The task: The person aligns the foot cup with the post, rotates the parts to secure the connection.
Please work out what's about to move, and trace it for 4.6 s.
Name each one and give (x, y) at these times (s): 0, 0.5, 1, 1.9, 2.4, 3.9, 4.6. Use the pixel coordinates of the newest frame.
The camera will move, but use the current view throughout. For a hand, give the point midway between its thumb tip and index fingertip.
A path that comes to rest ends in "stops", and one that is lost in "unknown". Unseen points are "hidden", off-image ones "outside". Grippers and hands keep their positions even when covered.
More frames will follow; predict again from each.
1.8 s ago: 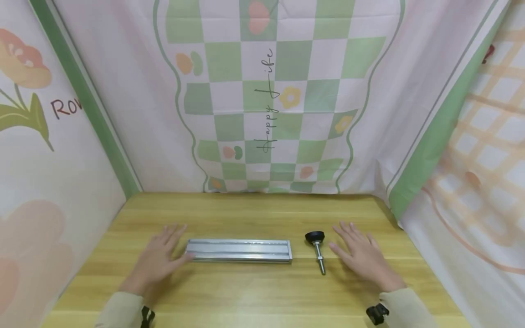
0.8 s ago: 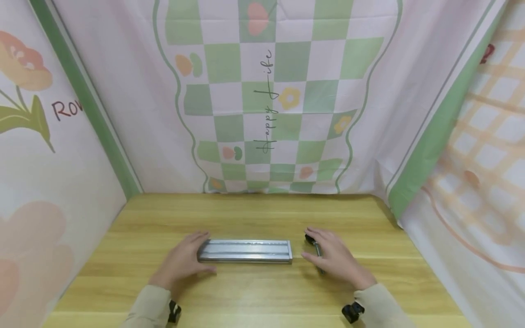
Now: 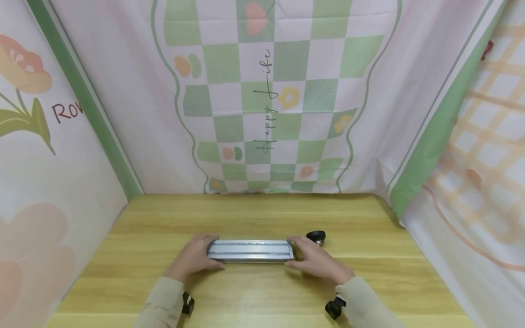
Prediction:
silver aluminum profile post: (240, 251) (240, 251) (240, 251) (245, 245) (247, 241) (262, 226) (265, 224)
left hand: (232, 251) (234, 252) (234, 252) (237, 249) (238, 246) (256, 241) (272, 240)
right hand: (297, 250) (294, 251) (294, 251) (296, 245) (297, 237) (296, 206) (288, 195)

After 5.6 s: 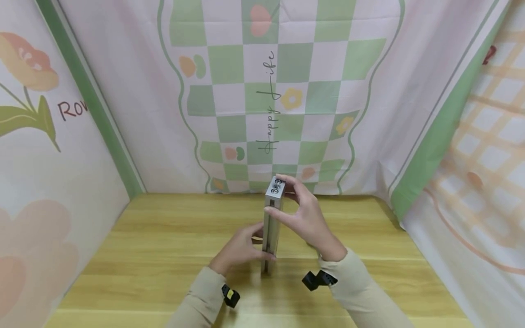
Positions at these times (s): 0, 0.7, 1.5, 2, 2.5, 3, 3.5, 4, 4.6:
left hand: (287, 242) (283, 244) (279, 242) (275, 241) (280, 215) (278, 196) stops
right hand: (282, 193) (290, 187) (293, 190) (292, 190) (291, 190) (292, 190) (292, 191) (304, 198) (315, 214)

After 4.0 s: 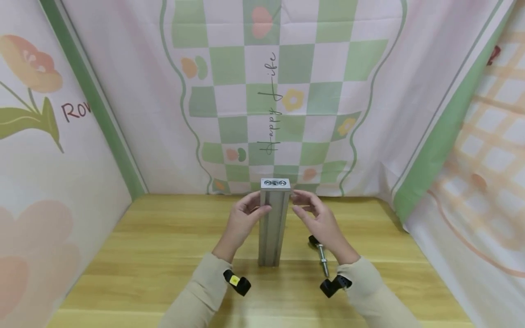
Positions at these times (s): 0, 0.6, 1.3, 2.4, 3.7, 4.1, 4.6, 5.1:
black foot cup with threaded stem: (321, 250) (321, 250) (320, 250) (318, 251) (320, 243) (323, 215) (321, 189) (316, 167)
right hand: (305, 199) (317, 216) (322, 231) (321, 236) (326, 222) (329, 195) (328, 168) (326, 142)

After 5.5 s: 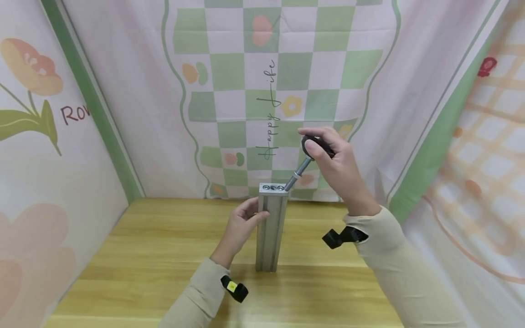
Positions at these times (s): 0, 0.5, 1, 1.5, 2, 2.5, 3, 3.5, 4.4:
black foot cup with threaded stem: (307, 160) (288, 161) (279, 162) stops
right hand: (313, 137) (290, 141) (281, 140) (276, 143) (279, 139) (282, 140) (278, 145) (278, 147) (287, 142)

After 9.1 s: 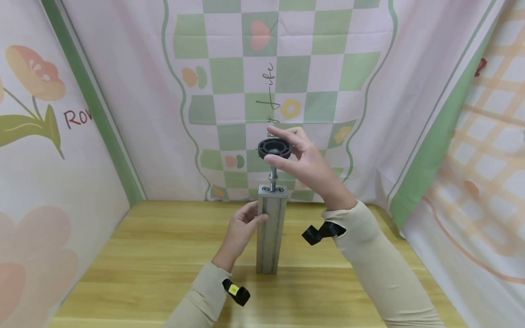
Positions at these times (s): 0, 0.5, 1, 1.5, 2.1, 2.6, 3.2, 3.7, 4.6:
right hand: (278, 142) (285, 134) (285, 139) (283, 143) (281, 139) (286, 139) (284, 142) (276, 143) (290, 137)

